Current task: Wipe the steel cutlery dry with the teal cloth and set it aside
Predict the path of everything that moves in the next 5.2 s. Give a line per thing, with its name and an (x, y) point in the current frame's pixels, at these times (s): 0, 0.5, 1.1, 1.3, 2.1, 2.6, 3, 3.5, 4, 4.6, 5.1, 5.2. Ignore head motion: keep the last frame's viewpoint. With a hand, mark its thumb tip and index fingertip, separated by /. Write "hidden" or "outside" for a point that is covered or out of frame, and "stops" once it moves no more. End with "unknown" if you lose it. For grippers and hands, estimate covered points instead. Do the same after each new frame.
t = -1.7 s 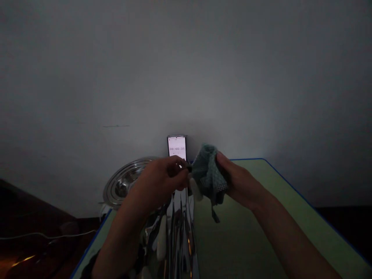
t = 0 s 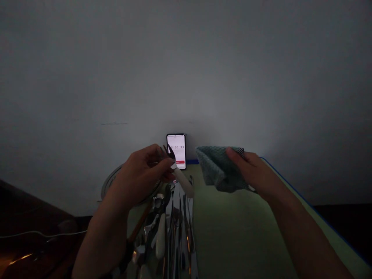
teal cloth: (221, 168) (212, 170) (208, 188) (214, 195) (225, 214) (227, 212) (236, 210) (230, 211) (236, 200) (233, 209) (241, 206) (240, 208)
white-handled steel fork: (177, 171) (186, 171) (190, 162) (195, 165) (199, 189) (200, 185) (204, 184) (201, 186) (200, 177) (203, 190) (197, 182) (201, 183)
left hand: (176, 160)/(171, 166) (186, 160)/(184, 154) (194, 153)/(191, 149) (192, 156)/(190, 159) (197, 193)/(190, 205) (196, 188)/(193, 198) (188, 181)/(189, 190) (194, 184)/(192, 191) (186, 170)/(186, 176) (201, 183)/(189, 200) (184, 176)/(177, 190) (188, 177)/(180, 192)
right hand: (225, 151)/(220, 164) (216, 154)/(203, 164) (199, 181)/(195, 173) (201, 189)/(201, 190) (203, 199)/(214, 208) (204, 196)/(210, 206) (215, 204)/(225, 207) (208, 204)/(216, 207) (219, 194)/(220, 194) (211, 198)/(221, 205) (222, 198)/(227, 198) (218, 200)/(225, 200)

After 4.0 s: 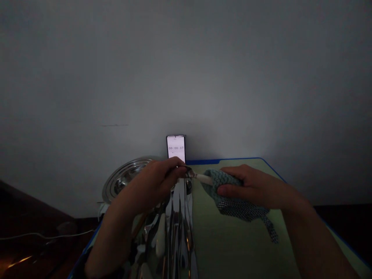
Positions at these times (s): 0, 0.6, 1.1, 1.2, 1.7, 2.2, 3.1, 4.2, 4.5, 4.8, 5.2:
teal cloth: (234, 198) (230, 207) (238, 204) (237, 206) (229, 194) (230, 204) (232, 158) (222, 198) (225, 206) (226, 199) (232, 206)
white-handled steel fork: (199, 177) (202, 189) (197, 181) (200, 183) (207, 174) (213, 178) (225, 184) (190, 185) (191, 188) (195, 183) (198, 178)
left hand: (185, 170)/(186, 176) (200, 182)/(188, 199) (184, 176)/(177, 190) (188, 177)/(180, 192) (194, 172)/(198, 162) (207, 195)/(206, 187) (240, 194)/(224, 201) (184, 192)/(172, 207) (189, 195)/(176, 209) (195, 196)/(196, 186) (198, 186)/(194, 176)
right hand: (217, 193)/(218, 193) (209, 197)/(219, 203) (220, 196)/(225, 196) (216, 198)/(223, 199) (212, 184)/(215, 190) (210, 193)/(212, 197) (244, 138)/(235, 141) (215, 185)/(213, 191) (207, 189)/(207, 190) (206, 180)/(205, 181) (213, 196)/(203, 185)

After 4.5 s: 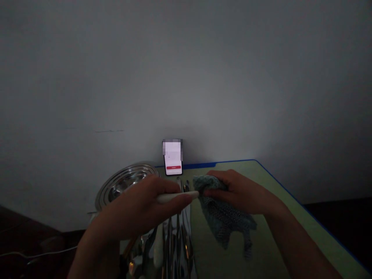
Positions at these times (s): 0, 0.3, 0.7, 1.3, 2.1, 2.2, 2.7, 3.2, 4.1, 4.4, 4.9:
teal cloth: (224, 211) (224, 204) (230, 211) (218, 192) (224, 188) (227, 190) (229, 192) (228, 189) (231, 190) (234, 193) (233, 193)
white-handled steel fork: (190, 195) (194, 189) (196, 184) (189, 180) (196, 174) (197, 176) (200, 179) (202, 181) stops
left hand: (188, 201)/(175, 217) (194, 203)/(194, 192) (197, 192)/(193, 183) (187, 187)/(180, 184) (195, 180)/(186, 170) (198, 181)/(188, 176) (202, 186)/(191, 182) (205, 186)/(199, 189) (207, 185)/(198, 195) stops
right hand: (206, 195)/(206, 196) (204, 186)/(203, 187) (211, 202)/(201, 191) (216, 188)/(204, 174) (213, 169)/(207, 167) (212, 178)/(206, 170) (213, 173)/(212, 176) (212, 166)/(215, 175) (215, 170)/(219, 177) (224, 178)/(217, 175) (220, 175)/(218, 176)

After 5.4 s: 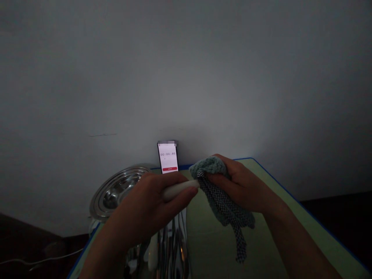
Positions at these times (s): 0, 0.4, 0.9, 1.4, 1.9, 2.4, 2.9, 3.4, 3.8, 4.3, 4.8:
teal cloth: (221, 194) (221, 192) (222, 194) (223, 196) (220, 195) (218, 193) (223, 191) (220, 196) (214, 192) (216, 189) (211, 188)
left hand: (197, 189)/(189, 198) (197, 190)/(192, 195) (198, 190)/(190, 200) (198, 192)/(192, 199) (194, 192)/(190, 201) (196, 193)/(192, 199) (184, 192)/(183, 195) (191, 193)/(187, 195) (191, 194)/(183, 201) (197, 190)/(197, 192) (196, 192)/(197, 189)
right hand: (207, 175)/(205, 176) (199, 178)/(204, 178) (205, 179)/(205, 176) (202, 189)/(205, 178) (212, 173)/(205, 176) (214, 181)/(202, 175) (216, 181)/(210, 176) (207, 180)/(207, 184) (210, 178)/(202, 181) (202, 168)/(197, 166) (197, 170)/(200, 172)

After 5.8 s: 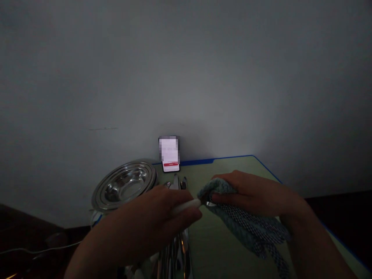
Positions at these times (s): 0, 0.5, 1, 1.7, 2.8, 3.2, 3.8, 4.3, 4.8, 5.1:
teal cloth: (239, 217) (232, 217) (234, 211) (223, 183) (232, 203) (228, 186) (230, 170) (217, 188) (218, 208) (222, 187)
white-handled steel fork: (195, 203) (191, 205) (197, 197) (191, 180) (189, 183) (193, 176) (191, 188) (192, 191) (186, 201) (184, 203)
left hand: (198, 212)/(190, 222) (195, 208)/(184, 218) (204, 204)/(195, 210) (181, 181)/(181, 193) (188, 192)/(183, 186) (194, 181)/(188, 194) (192, 199)/(188, 209) (191, 201)/(184, 211) (186, 208)/(172, 221) (184, 208)/(171, 220)
right hand: (211, 199)/(211, 204) (212, 209)/(207, 206) (214, 191)/(213, 195) (219, 176)/(208, 167) (213, 185)/(220, 193) (216, 169)/(214, 174) (225, 152)/(225, 167) (207, 192)/(201, 170) (205, 197)/(200, 199) (215, 171)/(210, 174)

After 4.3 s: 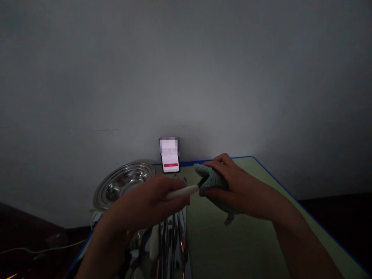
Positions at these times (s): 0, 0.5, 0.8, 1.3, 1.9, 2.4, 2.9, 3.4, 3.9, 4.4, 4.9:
teal cloth: (215, 186) (216, 205) (220, 185) (208, 198) (206, 198) (220, 207) (226, 205) (210, 183) (217, 172) (213, 156) (194, 192)
white-handled steel fork: (191, 189) (185, 199) (183, 201) (187, 196) (181, 191) (192, 195) (188, 193) (190, 192) (172, 184) (176, 193) (180, 162)
left hand: (190, 198)/(183, 208) (185, 205)/(172, 217) (183, 205)/(171, 217) (185, 203)/(172, 215) (185, 198)/(175, 208) (189, 200)/(182, 205) (186, 200)/(179, 209) (194, 191)/(188, 209) (178, 185)/(183, 160) (181, 174)/(181, 178) (188, 163)/(178, 164)
right hand: (205, 190)/(200, 170) (204, 194)/(198, 197) (213, 171)/(208, 173) (211, 226)/(194, 181) (206, 187)/(193, 193) (201, 202)/(201, 203) (211, 191)/(215, 199) (202, 168)/(204, 175) (215, 157)/(213, 166) (221, 145)/(210, 137) (188, 188)/(186, 192)

